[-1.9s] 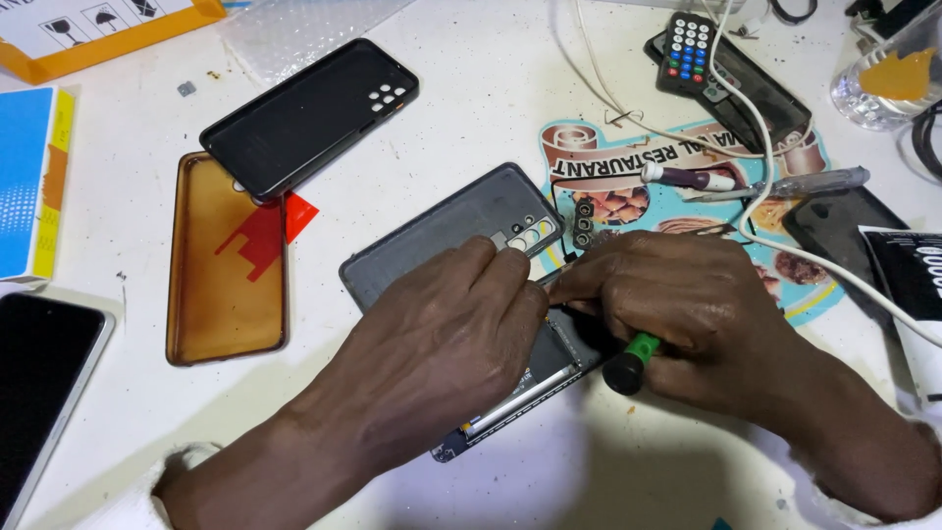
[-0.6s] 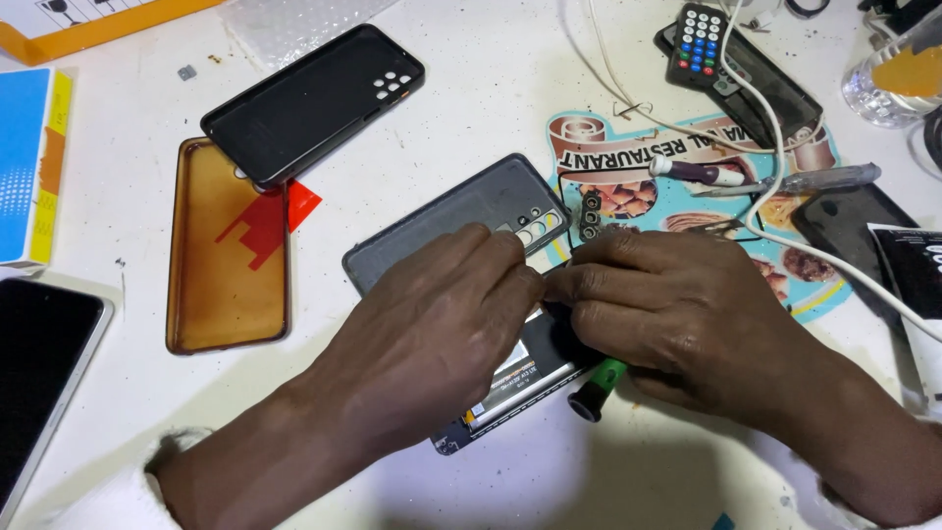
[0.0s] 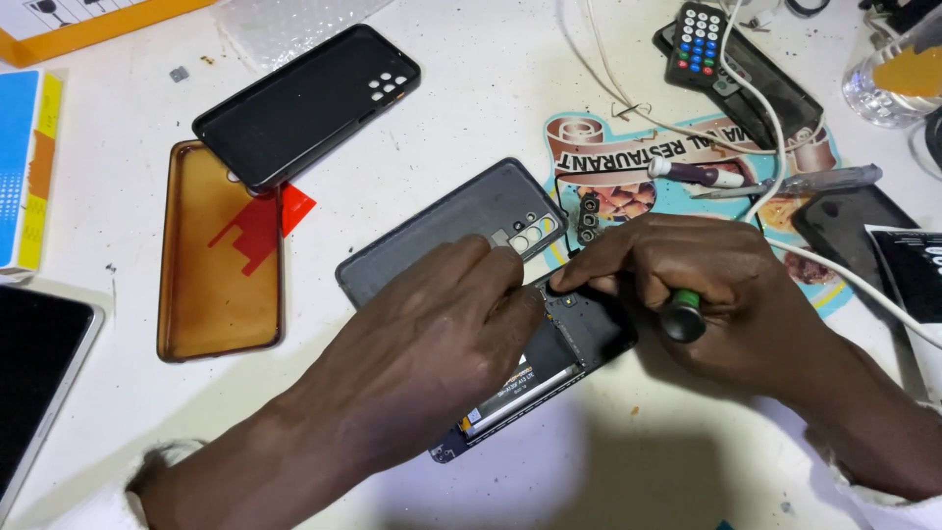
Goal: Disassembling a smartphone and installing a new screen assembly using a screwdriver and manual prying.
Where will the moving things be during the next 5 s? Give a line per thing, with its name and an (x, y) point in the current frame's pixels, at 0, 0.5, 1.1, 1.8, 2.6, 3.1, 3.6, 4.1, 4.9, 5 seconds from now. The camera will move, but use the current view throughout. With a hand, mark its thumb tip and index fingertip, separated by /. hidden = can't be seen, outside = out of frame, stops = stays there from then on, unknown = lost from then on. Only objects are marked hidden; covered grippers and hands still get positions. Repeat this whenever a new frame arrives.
green-handled screwdriver: (683, 300) (646, 352) (723, 253) (608, 217) (601, 212) (601, 211) (602, 210) (592, 206) (603, 207) (601, 206)
left hand: (500, 314)/(500, 334) (495, 311)/(516, 317) (516, 293)/(513, 323) (521, 297)/(524, 325) (528, 301)/(525, 321) (511, 300)/(520, 321) (516, 299)/(528, 313) (512, 302)/(524, 310) (517, 298)/(516, 326) (521, 302)/(523, 318)
right hand: (601, 279)/(672, 315) (631, 298)/(640, 337) (614, 260)/(714, 285) (540, 280)/(620, 254) (547, 282)/(596, 260) (543, 284)/(607, 253) (550, 286)/(615, 253) (555, 282)/(602, 252) (550, 285)/(616, 241) (550, 285)/(610, 243)

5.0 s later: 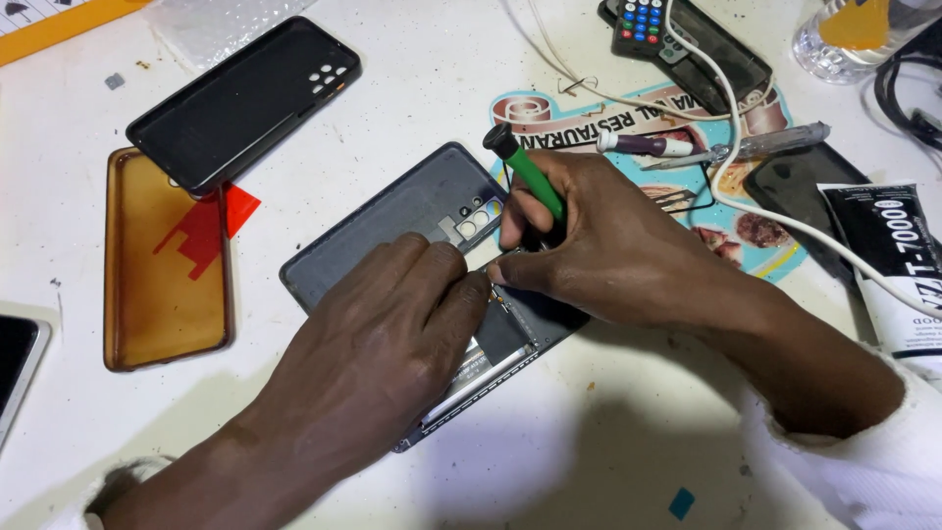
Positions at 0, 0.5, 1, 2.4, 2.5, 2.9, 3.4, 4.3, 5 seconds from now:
green-handled screwdriver: (540, 185) (526, 183) (610, 134) (599, 177) (586, 190) (534, 203) (549, 195) (541, 194) (557, 196)
opened smartphone body with exposed battery: (489, 339) (484, 340) (479, 343) (475, 322) (475, 321) (465, 340) (465, 341) (470, 341) (488, 351)
left hand: (464, 288)/(467, 304) (429, 318)/(478, 296) (424, 329)/(463, 317) (496, 327)/(514, 263) (496, 326)/(511, 264) (511, 280)/(532, 251) (526, 274)/(527, 263) (511, 275)/(504, 285) (506, 276)/(497, 277)
right hand: (499, 269)/(551, 223) (504, 274)/(531, 232) (571, 147)/(559, 209) (545, 189)/(554, 222) (522, 213)/(526, 215) (530, 228)/(501, 131) (530, 234)/(530, 176) (524, 232)/(523, 157) (526, 235)/(531, 138)

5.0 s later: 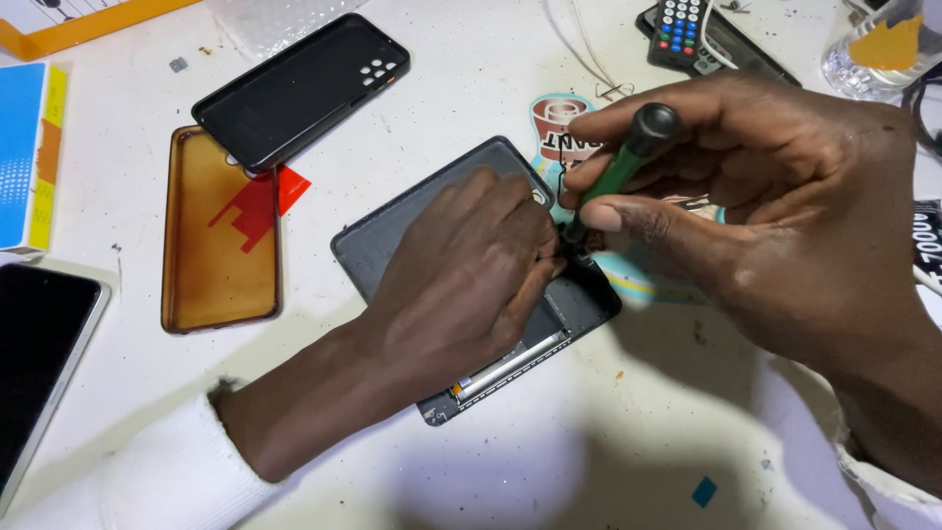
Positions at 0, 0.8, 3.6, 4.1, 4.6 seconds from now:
green-handled screwdriver: (611, 180) (421, 183) hidden (546, 134) (634, 108)
opened smartphone body with exposed battery: (527, 330) (457, 337) (439, 401) (475, 307) (484, 304)
left hand: (546, 261)/(537, 261) (344, 351)/(349, 350) (437, 482)/(414, 363) (447, 486)/(415, 374) (420, 318)/(411, 279)
right hand: (579, 215)/(589, 125) (437, 209)/(468, 142) unknown

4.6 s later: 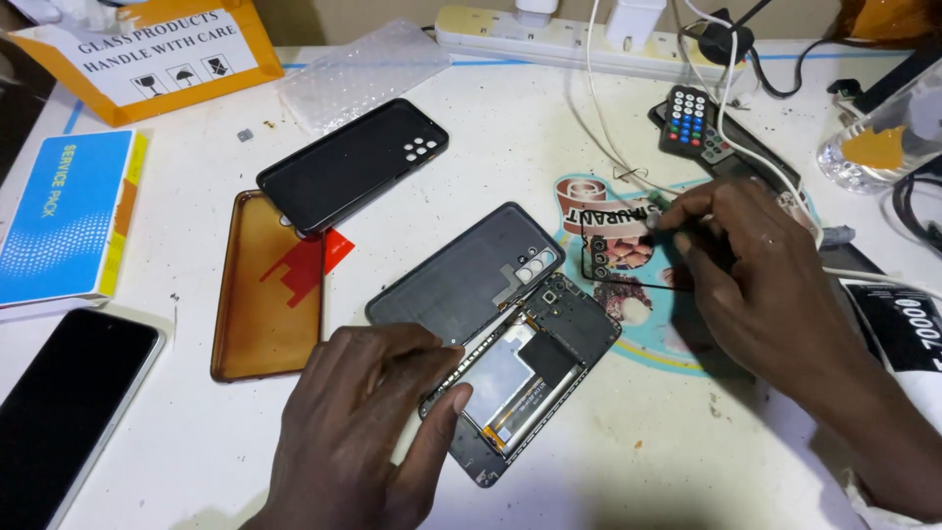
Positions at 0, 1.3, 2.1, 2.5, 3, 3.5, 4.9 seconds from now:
green-handled screwdriver: (658, 203) (578, 235) stops
small black camera lens cover: (598, 256) (577, 307) (566, 307) (548, 301) (546, 293) (547, 297) (559, 290)
left hand: (463, 388)/(455, 349) (546, 320)/(550, 319) (518, 312)/(546, 300) (507, 304)/(541, 276) (527, 323)/(543, 306) (526, 320)/(544, 307) (550, 307)/(554, 294)
right hand: (698, 250)/(669, 232) (604, 299)/(608, 269) (592, 312)/(588, 290) (584, 294)/(577, 289) (576, 290)/(566, 294) (574, 284)/(565, 294) (574, 294)/(586, 286)

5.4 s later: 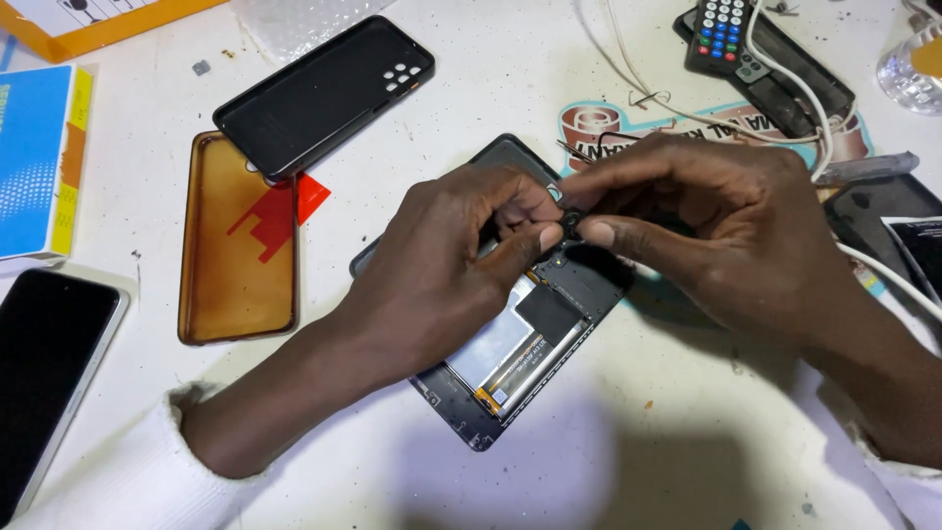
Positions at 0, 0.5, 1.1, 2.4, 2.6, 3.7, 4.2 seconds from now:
opened smartphone body with exposed battery: (521, 330) (521, 330) (521, 330) (521, 330) (521, 330) (521, 330) (532, 302)
small black camera lens cover: (571, 225) (555, 236) (552, 248) (551, 245) (561, 234) (565, 238) (553, 248)
left hand: (551, 230)/(546, 244) (539, 245)/(555, 235) (521, 251)/(549, 251) (527, 259)/(549, 252) (528, 261)/(571, 232) (567, 296)/(558, 265) (552, 389)/(527, 301)
right hand: (584, 235)/(572, 188) (572, 223)/(563, 209) (562, 225)/(554, 212) (563, 234)/(552, 220) (581, 216)/(566, 205) (590, 237)/(577, 230) (628, 268)/(567, 228)

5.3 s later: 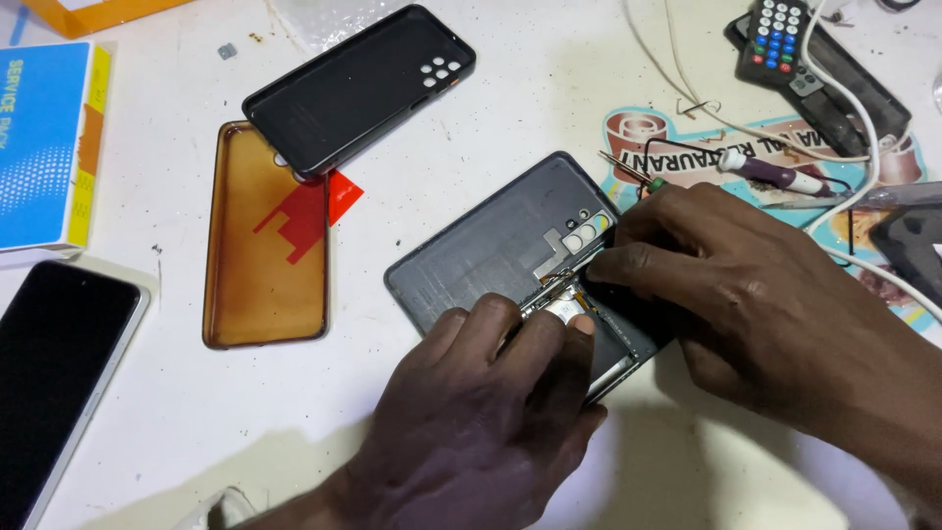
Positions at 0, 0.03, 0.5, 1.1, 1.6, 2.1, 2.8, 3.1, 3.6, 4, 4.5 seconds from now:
dark gray phone back cover: (500, 246) (500, 246) (500, 246) (500, 246) (500, 246) (500, 246) (509, 257) (505, 256) (552, 273) (582, 334) (560, 291)
opened smartphone body with exposed battery: (595, 342) (596, 342) (598, 346) (601, 347) (600, 346) (601, 349) (580, 397) stops
left hand: (604, 414)/(581, 330) (604, 416)/(580, 332) (601, 418)/(585, 327) (603, 408)/(585, 327) (599, 410)/(581, 327) (599, 416)/(581, 323) (453, 278)/(425, 242) (399, 256)/(403, 257) (474, 355)/(473, 321) (544, 454)/(538, 407) (469, 352)/(495, 293)
right hand: (709, 310)/(592, 273) (707, 309)/(592, 274) (661, 270)/(627, 255) (689, 282)/(621, 255) (694, 289)/(608, 271) (688, 260)/(634, 254) (681, 261)/(647, 253) (667, 295)/(621, 284) (676, 274)/(671, 242) (690, 298)/(657, 245) (677, 278)/(684, 209)

